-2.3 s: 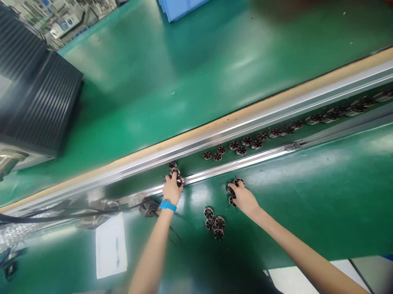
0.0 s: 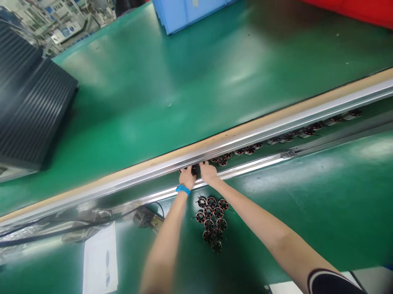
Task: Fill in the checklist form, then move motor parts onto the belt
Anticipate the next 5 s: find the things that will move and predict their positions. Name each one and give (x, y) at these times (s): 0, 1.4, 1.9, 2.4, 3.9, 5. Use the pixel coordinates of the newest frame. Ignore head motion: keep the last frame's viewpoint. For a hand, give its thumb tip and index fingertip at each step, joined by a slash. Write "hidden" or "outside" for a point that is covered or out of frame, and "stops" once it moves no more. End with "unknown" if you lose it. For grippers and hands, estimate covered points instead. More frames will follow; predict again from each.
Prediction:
bunch of black and copper motor parts: (195, 171) (177, 202) (180, 218) (185, 214) stops
bunch of black and copper motor parts: hidden (196, 168) (196, 168) (193, 168) (173, 180) (164, 182)
bunch of black and copper motor parts: hidden (218, 161) (218, 161) (218, 161) hidden (244, 186)
left hand: (194, 176)/(190, 166) (183, 208)/(176, 200) (181, 217)/(177, 210) (197, 178)/(191, 165) (175, 182)/(176, 170) (165, 184)/(165, 177)
right hand: (197, 171)/(199, 165) (185, 202)/(185, 195) (183, 214)/(183, 209) (223, 163)/(223, 154) (190, 179)/(190, 173) (246, 196)/(241, 187)

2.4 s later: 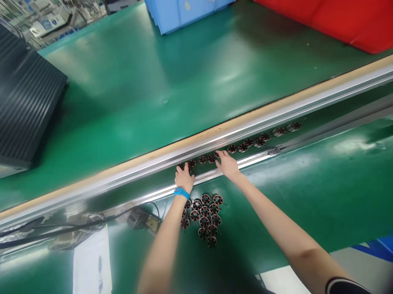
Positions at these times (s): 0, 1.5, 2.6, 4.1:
bunch of black and copper motor parts: (189, 166) (169, 179) (160, 180) (151, 185)
bunch of black and copper motor parts: (211, 158) hidden (237, 182) (246, 195)
left hand: (193, 176)/(187, 163) (171, 180)/(171, 169) (161, 184)/(161, 176) (150, 190)/(150, 184)
right hand: (218, 160)/(217, 152) (185, 177)/(186, 172) (239, 192)/(234, 183) (231, 159)/(228, 151)

